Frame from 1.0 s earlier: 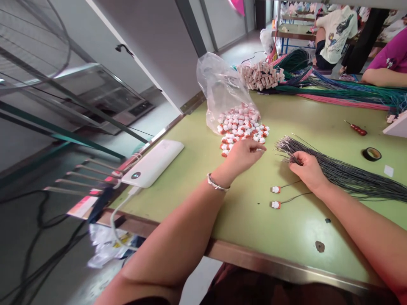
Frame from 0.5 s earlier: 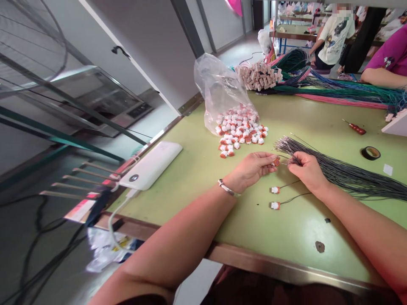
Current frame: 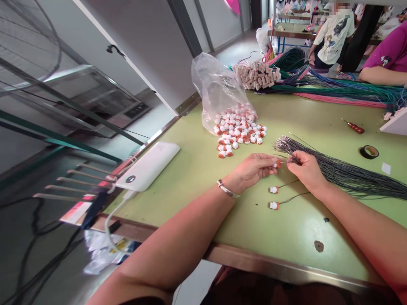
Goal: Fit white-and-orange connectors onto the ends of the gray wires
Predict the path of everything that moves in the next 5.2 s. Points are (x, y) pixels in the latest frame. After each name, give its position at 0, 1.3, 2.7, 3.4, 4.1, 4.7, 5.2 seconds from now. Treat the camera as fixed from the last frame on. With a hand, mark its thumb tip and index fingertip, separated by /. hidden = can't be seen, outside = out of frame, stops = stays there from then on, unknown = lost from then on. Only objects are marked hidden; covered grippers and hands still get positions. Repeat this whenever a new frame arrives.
white-and-orange connector: (276, 164) (281, 167) (273, 182) (273, 187) stops
white-and-orange connector: hidden hidden (276, 160) (282, 164) (282, 163) (283, 162) (284, 167)
left hand: (278, 163)/(281, 162) (284, 161)/(281, 167) (279, 157)/(279, 160) (285, 162)/(283, 163) (286, 164)/(284, 162) (286, 163)/(283, 160) (289, 166)/(285, 166)

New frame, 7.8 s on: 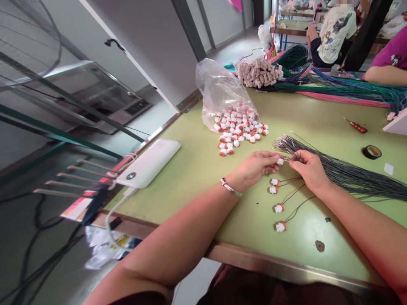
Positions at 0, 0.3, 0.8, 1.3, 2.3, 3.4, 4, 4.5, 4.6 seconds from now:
white-and-orange connector: (280, 161) (281, 162) (275, 158) (283, 160) (287, 165) hidden (273, 151) (275, 179) (274, 179)
left hand: (280, 159)/(283, 159) (280, 162)/(283, 159) (277, 153)/(275, 152) (283, 162)/(289, 156) (291, 167)/(286, 167) (283, 172)/(283, 172) (253, 143)/(256, 143) (273, 149)/(274, 154) (277, 154)/(278, 157)

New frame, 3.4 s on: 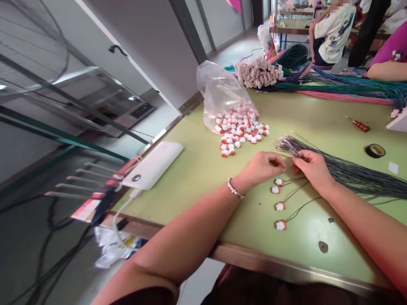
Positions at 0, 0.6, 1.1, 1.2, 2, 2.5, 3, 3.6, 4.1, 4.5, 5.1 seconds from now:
white-and-orange connector: (276, 189) (276, 195) (276, 195) (275, 195) (275, 194) (275, 195) (275, 196) (275, 197) (276, 200) stops
white-and-orange connector: (279, 181) (278, 186) (278, 187) (278, 187) (279, 187) (279, 187) (279, 187) (279, 188) (280, 192) stops
white-and-orange connector: hidden (274, 151) (277, 179) (276, 179) (277, 179) (277, 180) (277, 180) (275, 182) (279, 186) stops
white-and-orange connector: hidden hidden (276, 156) (278, 158) (281, 160) (283, 161) (283, 164) (282, 158) (275, 175) (273, 177) (274, 178)
left hand: (285, 172)/(285, 172) (254, 143)/(257, 143) (274, 149)/(276, 154) (278, 153)/(279, 157) (282, 160)/(284, 158) (287, 162)/(284, 161) (287, 162)/(284, 161) (287, 177)/(284, 178) (281, 161)/(285, 162) (281, 157)/(282, 158) (281, 157)/(283, 159)

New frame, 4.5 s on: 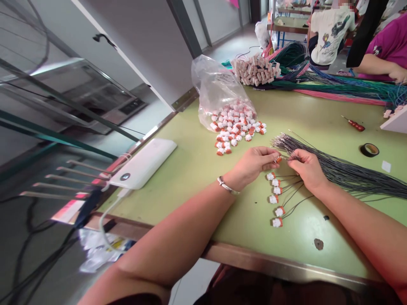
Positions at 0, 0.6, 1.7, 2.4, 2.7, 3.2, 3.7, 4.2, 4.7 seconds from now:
white-and-orange connector: (278, 159) (277, 160) (282, 164) (274, 178) (276, 182) stops
white-and-orange connector: hidden hidden hidden hidden (257, 142) (279, 160) (278, 160) (283, 163) (280, 160)
left hand: (278, 156)/(279, 157) (278, 156)/(280, 158) (287, 161)/(283, 163) (248, 141)/(254, 139) (259, 146)/(261, 144) (280, 157)/(280, 158) (280, 159)/(279, 158) (285, 164)/(284, 161) (283, 157)/(278, 159)

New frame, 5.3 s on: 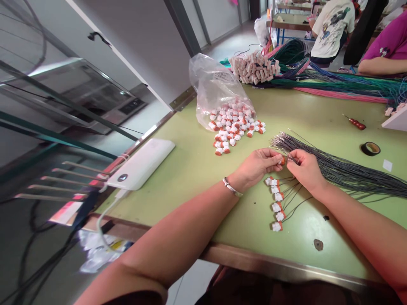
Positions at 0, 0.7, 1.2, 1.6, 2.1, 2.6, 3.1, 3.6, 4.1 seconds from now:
white-and-orange connector: (282, 161) (280, 160) (266, 172) stops
white-and-orange connector: (277, 226) (277, 226) (284, 241) (281, 235) stops
white-and-orange connector: (280, 216) (280, 216) (287, 227) (283, 223) stops
left hand: (285, 157)/(280, 160) (283, 155)/(279, 158) (259, 144)/(263, 145) (250, 146)/(258, 148) (273, 155)/(273, 156) (276, 151)/(275, 161) (277, 158)/(281, 152) (278, 157)/(275, 156) (278, 156)/(273, 160)
right hand: (287, 163)/(288, 163) (285, 162)/(287, 163) (287, 158)/(286, 154) (287, 159)/(289, 162) (284, 162)/(283, 161) (284, 159)/(285, 162) stops

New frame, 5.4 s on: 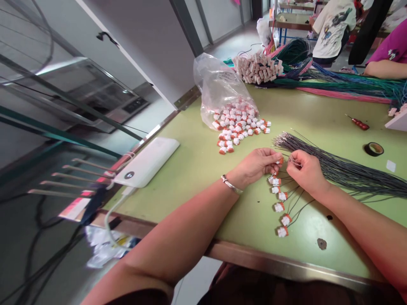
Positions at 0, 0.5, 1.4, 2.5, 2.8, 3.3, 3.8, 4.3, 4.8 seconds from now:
white-and-orange connector: (280, 160) (283, 163) (276, 187) (275, 185) (276, 183) (275, 184) (273, 186) stops
white-and-orange connector: (282, 231) (282, 231) (290, 245) stops
white-and-orange connector: (286, 219) (286, 219) (292, 231) stops
left hand: (284, 155)/(278, 162) (289, 160)/(282, 164) (237, 150)/(242, 150) (280, 157)/(280, 162) (277, 157)/(282, 156) (284, 155)/(280, 165) (285, 157)/(280, 167) (284, 157)/(278, 166) (286, 160)/(282, 167)

